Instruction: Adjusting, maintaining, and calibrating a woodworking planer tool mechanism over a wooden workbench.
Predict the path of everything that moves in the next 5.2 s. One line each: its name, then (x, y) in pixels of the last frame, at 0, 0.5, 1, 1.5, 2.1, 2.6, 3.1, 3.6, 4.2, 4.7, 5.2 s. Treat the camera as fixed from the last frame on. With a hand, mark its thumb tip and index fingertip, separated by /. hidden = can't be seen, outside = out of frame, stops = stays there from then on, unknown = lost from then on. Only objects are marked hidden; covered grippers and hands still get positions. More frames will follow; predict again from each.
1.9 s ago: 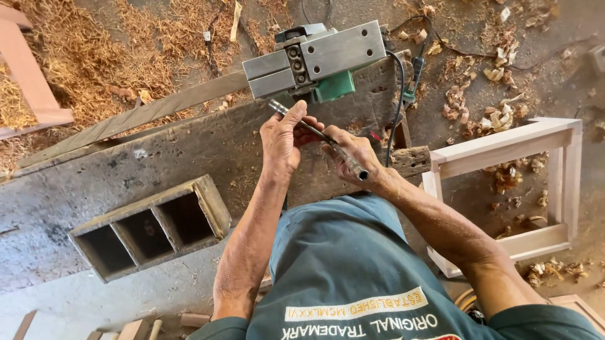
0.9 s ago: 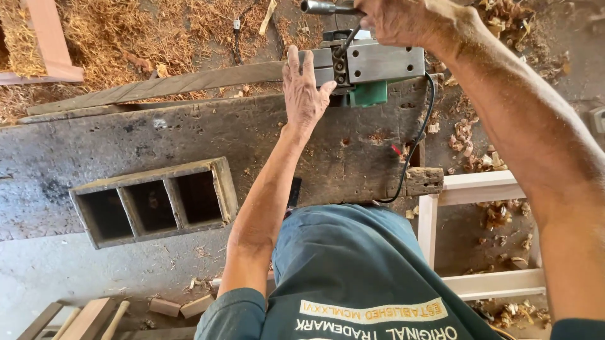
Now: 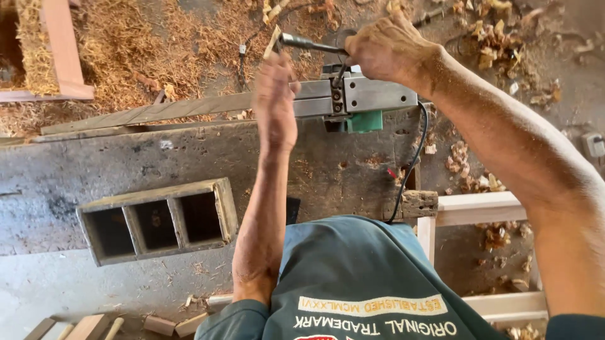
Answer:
Y-shaped metal socket wrench: (348, 52) (353, 53) (362, 64) (366, 64) (357, 67) (357, 70) (348, 74) (366, 83) (363, 80) (362, 84) (363, 86)
left hand: (296, 73)/(276, 51) outside unknown
right hand: (353, 55)/(366, 54) (403, 49)/(410, 56) (381, 103)/(393, 110) (405, 65)/(416, 75) (402, 51)/(402, 59) (387, 61)/(400, 53) (388, 91)/(393, 82) (383, 130)/(384, 112) (399, 101)/(403, 100) (420, 84)/(404, 82) (417, 80)/(404, 81)

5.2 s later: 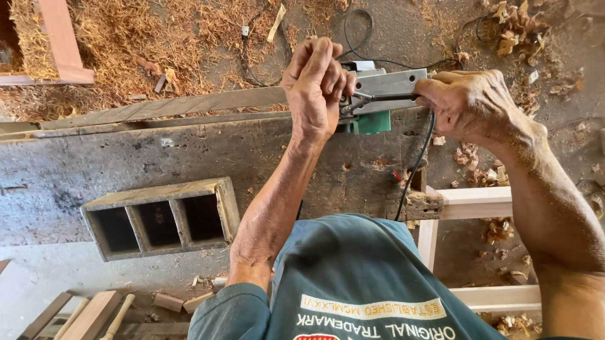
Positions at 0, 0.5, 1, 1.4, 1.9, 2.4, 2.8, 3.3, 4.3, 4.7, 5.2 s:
Y-shaped metal socket wrench: (372, 98) (358, 108) (379, 119) (381, 121) (378, 106) (376, 110) (387, 98) (378, 104) (355, 103) (347, 110) (382, 100)
left hand: (319, 46)/(334, 53) (297, 95)/(313, 91) (439, 64)/(439, 54) (404, 117)/(407, 95) (386, 120)/(356, 89) (388, 98)/(393, 116) (381, 103)/(378, 89) (377, 98)/(379, 108) (296, 117)/(336, 113) (295, 22)/(314, 32) (334, 32)/(348, 48)
right hand: (432, 92)/(418, 91) (420, 96)/(429, 94) (364, 184)/(348, 164) (389, 126)/(401, 100) (398, 157)/(397, 133) (438, 114)/(443, 91) (379, 160)/(390, 141) (409, 142)/(419, 108) (378, 87)/(408, 64) (380, 138)/(401, 143) (441, 99)/(437, 101)

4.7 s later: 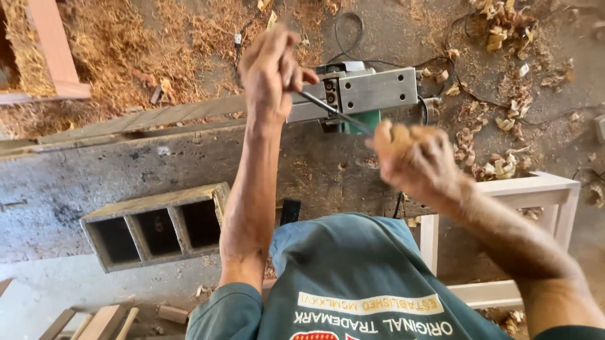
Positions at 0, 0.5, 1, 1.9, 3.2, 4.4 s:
Y-shaped metal socket wrench: (333, 110) (365, 99) (348, 100) (346, 101) (342, 103) (381, 100)
left hand: (276, 28)/(295, 36) (312, 35)/(327, 49) (276, 67)/(296, 76) (277, 90)/(296, 92) (285, 114)/(301, 112) (346, 6)/(355, 11)
right hand: (367, 136)/(388, 140) (424, 95)/(422, 97) (411, 85)/(399, 85) (413, 80)/(395, 74) (396, 64)/(388, 65) unknown

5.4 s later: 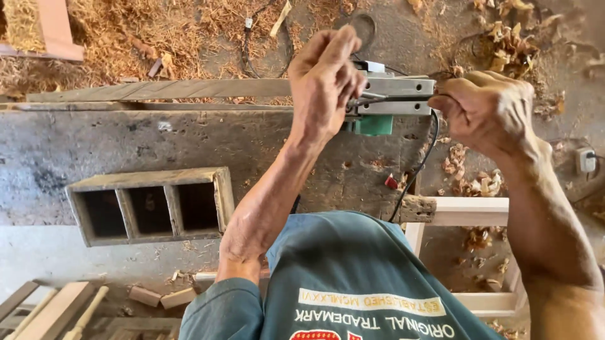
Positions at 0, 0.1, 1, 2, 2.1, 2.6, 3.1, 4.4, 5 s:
Y-shaped metal socket wrench: (384, 98) (376, 101) (361, 98) (371, 93) (371, 92) (369, 91) (367, 91) (355, 95) (364, 95)
left hand: (344, 38)/(356, 49) (331, 45)/(342, 58) (308, 90)/(321, 95) (308, 38)/(330, 50) (307, 40)/(328, 52) (308, 42)/(328, 56) (305, 48)/(325, 60) (294, 73)/(313, 83) (311, 48)/(325, 65)
right hand: (433, 97)/(450, 103) (421, 98)/(443, 104) (389, 78)/(414, 72) (408, 89)/(431, 96) (406, 88)/(430, 93) (406, 84)/(429, 86) (406, 82)/(425, 80) (385, 90)/(414, 82) (404, 96)/(425, 95)

